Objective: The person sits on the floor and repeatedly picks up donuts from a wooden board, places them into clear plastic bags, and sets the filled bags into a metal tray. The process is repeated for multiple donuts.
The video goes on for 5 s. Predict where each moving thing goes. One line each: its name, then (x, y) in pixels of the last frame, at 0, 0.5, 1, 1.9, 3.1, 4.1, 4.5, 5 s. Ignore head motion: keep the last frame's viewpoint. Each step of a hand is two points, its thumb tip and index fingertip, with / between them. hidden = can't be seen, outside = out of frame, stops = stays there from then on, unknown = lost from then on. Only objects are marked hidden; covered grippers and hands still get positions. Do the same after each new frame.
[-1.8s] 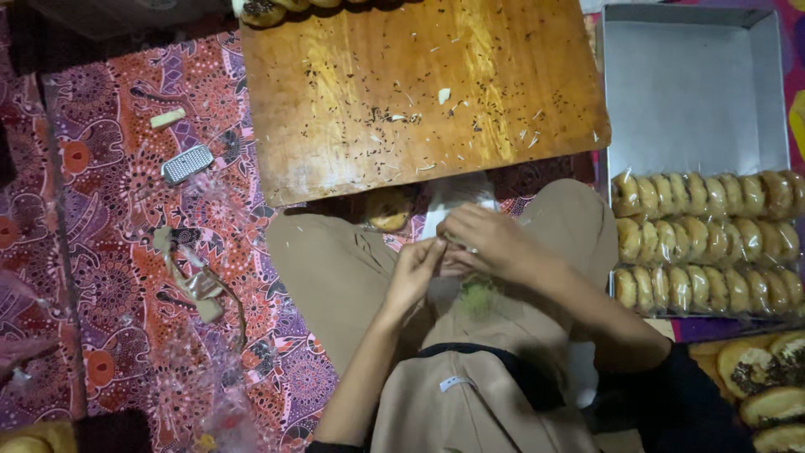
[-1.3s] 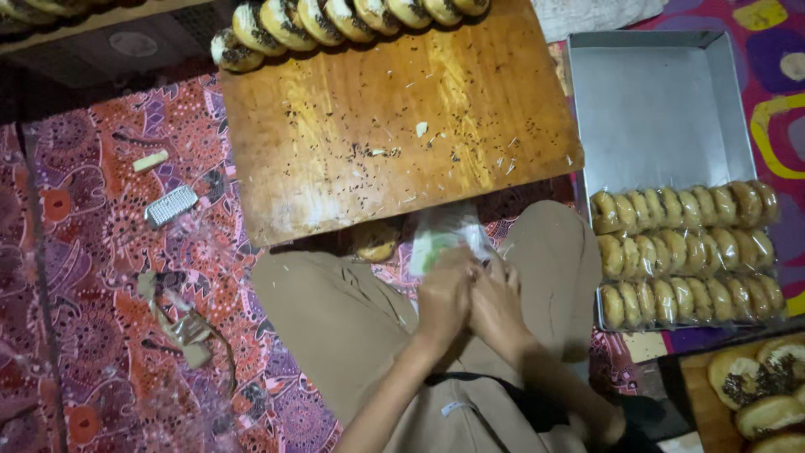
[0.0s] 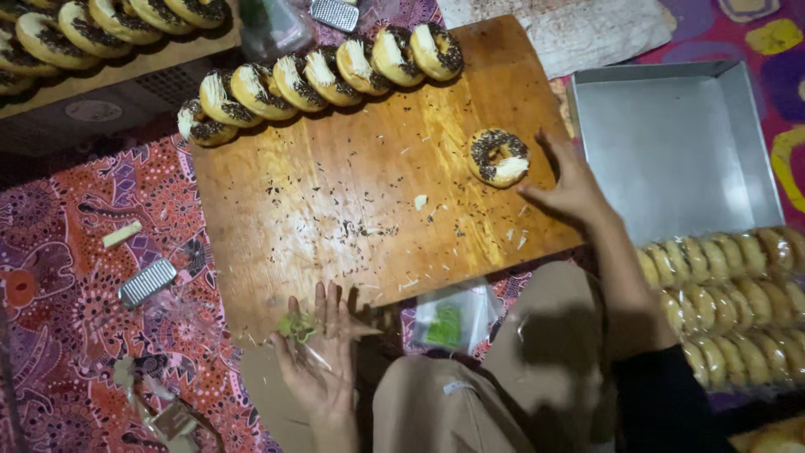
chocolate and cheese donut: (498, 157) (474, 290) outside outside (383, 344) hidden hidden hidden
chocolate and cheese donut: (436, 52) (436, 52) (436, 52) (436, 52) (436, 52) (436, 52) (467, 88) (488, 174)
clear plastic bag with green logo: (308, 337) (315, 326) (392, 382) outside (382, 327) hidden hidden hidden
clear plastic bag with green logo: hidden hidden hidden hidden (451, 317) (320, 298) (324, 345) (340, 326)
left hand: (269, 334)/(293, 296) (274, 354)/(305, 302) (342, 400)/(344, 342) outside (365, 332)/(353, 332) (279, 292)/(290, 275) (269, 348)/(301, 310) (296, 334)/(323, 303)
right hand: (510, 195)/(539, 129) (472, 281)/(492, 228) (408, 439)/(426, 376) outside (449, 304)/(464, 292) (415, 164)/(430, 141) (453, 115)/(499, 51) (482, 217)/(515, 163)

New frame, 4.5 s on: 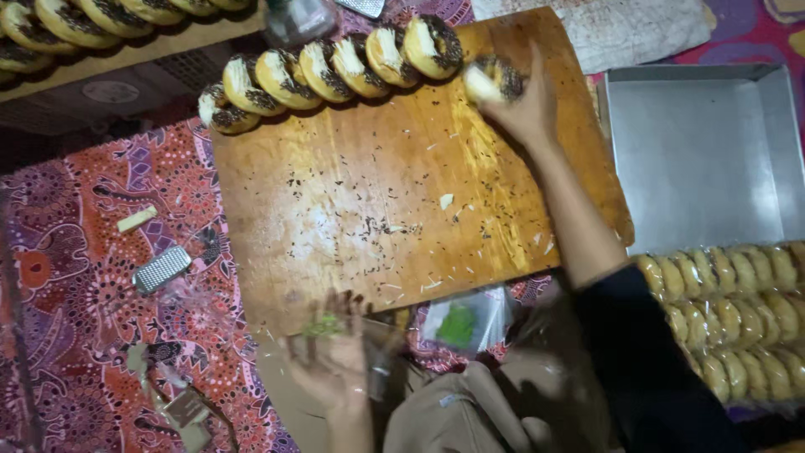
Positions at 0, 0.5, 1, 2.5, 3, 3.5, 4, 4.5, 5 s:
chocolate and cheese donut: (493, 82) (513, 173) (466, 197) (434, 354) (377, 372) (414, 382) (458, 446) outside outside
clear plastic bag with green logo: (337, 337) (353, 316) (339, 323) (408, 358) (386, 374) (415, 385) (458, 449) outside outside
left hand: (281, 337)/(314, 301) (309, 325)/(337, 295) (306, 340)/(326, 307) (363, 381)/(369, 351) (373, 411)/(388, 333) (385, 410)/(387, 377) outside outside outside
right hand: (479, 109)/(531, 44) (504, 215)/(542, 160) (469, 236)/(501, 187) (470, 398)/(478, 355) (433, 401)/(413, 353) (457, 438)/(435, 422) outside (511, 336)/(496, 323) outside

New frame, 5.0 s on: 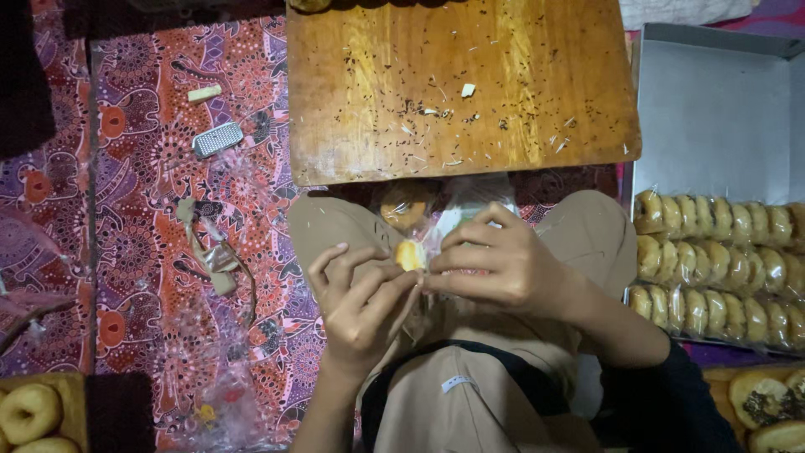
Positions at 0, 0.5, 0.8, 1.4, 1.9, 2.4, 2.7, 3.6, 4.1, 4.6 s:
chocolate and cheese donut: (410, 257) (386, 272) (398, 288) (357, 250) (408, 210) (398, 203) stops
chocolate and cheese donut: outside outside outside outside outside outside outside outside (469, 68) (424, 178)
clear plastic bag with green logo: (415, 257) (389, 274) (398, 284) (357, 250) (408, 210) (398, 203) stops
clear plastic bag with green logo: hidden hidden hidden hidden (462, 232) (517, 193) (434, 160) (331, 180) (349, 151) (362, 187)
left hand: (419, 287)/(414, 275) (348, 265)/(348, 265) (347, 237)/(351, 245) (327, 258)/(325, 264) (398, 206)/(385, 195) (531, 240)/(536, 214) (406, 147)/(405, 126) (284, 172)/(315, 157) (298, 157)/(337, 142) (326, 189)/(343, 163)
right hand: (443, 293)/(426, 280) (493, 225)/(485, 198) (424, 254)/(427, 249) (387, 254)/(390, 264) (475, 224)/(481, 220) (508, 231)/(507, 201) (431, 219)/(419, 164) (532, 79)/(587, 2) (453, 104)/(532, 24) (424, 216)/(491, 102)

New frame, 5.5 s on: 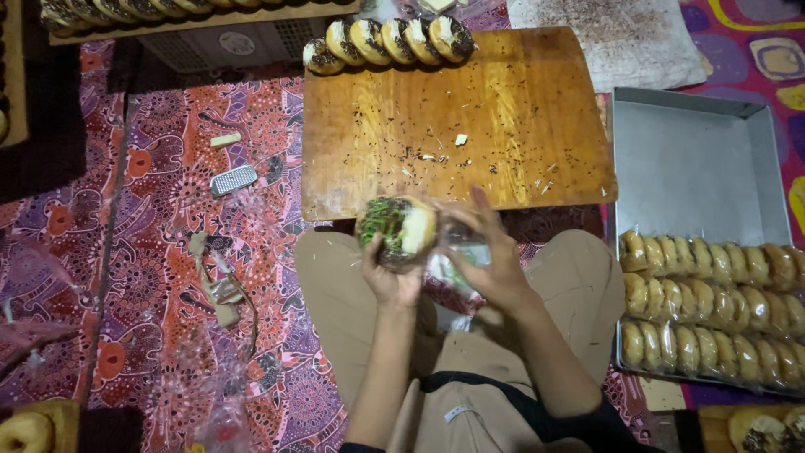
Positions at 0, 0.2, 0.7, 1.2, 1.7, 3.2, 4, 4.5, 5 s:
bagged donut: hidden hidden hidden hidden hidden hidden (387, 361) (376, 368) (474, 346)
chocolate and cheese donut: hidden hidden hidden hidden hidden hidden (381, 343) (369, 351) (476, 323)
chocolate and cheese donut: (405, 239) (405, 239) (405, 239) (405, 239) (405, 239) hidden (381, 311) (361, 327) (489, 296)
chocolate and cheese donut: (398, 230) (419, 244) (477, 285) (434, 281) (390, 301) (417, 237) (379, 287) (356, 304) (495, 275)
clear plastic bag with green logo: (405, 232) (427, 246) (472, 294) (437, 281) (393, 301) (417, 238) hidden hidden hidden
left hand: (380, 240)/(390, 213) (403, 250)/(402, 229) (455, 298)/(448, 285) (424, 312)/(425, 295) (340, 270)/(346, 275) (416, 228)/(397, 232) (404, 363)/(341, 280) (386, 370)/(377, 315) (471, 353)/(483, 306)
right hand: (448, 252)/(477, 203) (457, 259)/(462, 250) (484, 292)/(474, 276) (458, 315)/(453, 308) (436, 291)/(430, 264) (421, 247)/(431, 238) (401, 356)/(401, 272) (387, 361)/(369, 284) (496, 345)/(519, 283)

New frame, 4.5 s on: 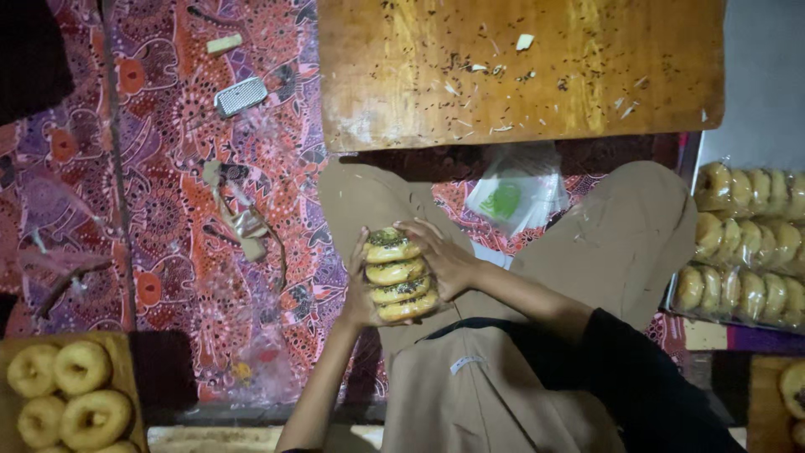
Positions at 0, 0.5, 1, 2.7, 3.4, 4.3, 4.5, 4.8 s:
bagged donut: (407, 307) (527, 297) (801, 144) (733, 156) stops
chocolate and cheese donut: (401, 289) (535, 273) outside (759, 157) stops
chocolate and cheese donut: (395, 271) (555, 250) outside (780, 159) stops
chocolate and cheese donut: (391, 247) (552, 229) outside (802, 161) stops
clear plastic bag with green logo: (506, 198) (506, 198) (506, 198) (506, 198) (506, 198) (511, 202) (524, 210) (552, 167)
left hand: (419, 319)/(414, 264) (514, 316)/(531, 262) (469, 244)/(473, 216) (456, 241)/(467, 232) (474, 245)/(475, 235) (505, 207)/(486, 190) (514, 198)/(492, 189) (563, 202)/(571, 184)
right hand: (420, 307)/(408, 231) (543, 310)/(586, 249) outside outside (657, 190)/(655, 181) (516, 196)/(521, 190) (536, 196)/(536, 193) (548, 204)/(541, 179)

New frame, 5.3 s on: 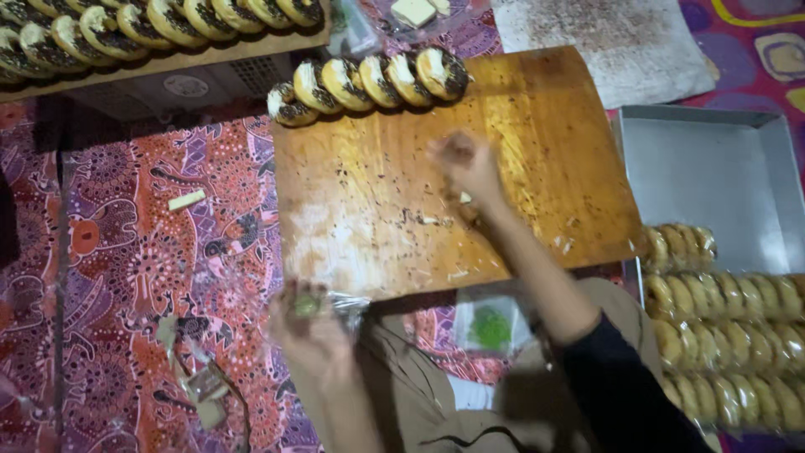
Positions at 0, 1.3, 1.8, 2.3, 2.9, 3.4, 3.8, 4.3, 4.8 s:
chocolate and cheese donut: (441, 74) (464, 279) (449, 354) (443, 375) (442, 355) (405, 339) (452, 381) (474, 449) outside
clear plastic bag with green logo: (322, 308) (353, 290) (370, 319) (377, 330) (424, 332) (408, 325) (446, 361) (465, 410) outside
left hand: (280, 301)/(294, 282) (299, 320)/(343, 273) (320, 344)/(354, 296) (329, 354)/(357, 307) (385, 371)/(392, 308) (404, 365)/(421, 308) (416, 385)/(400, 352) outside outside
right hand: (434, 161)/(451, 150) (469, 316)/(492, 253) (457, 399)/(476, 336) (460, 415)/(476, 358) (454, 398)/(469, 336) (447, 391)/(455, 347) (470, 417)/(460, 402) outside (491, 370)/(473, 327)

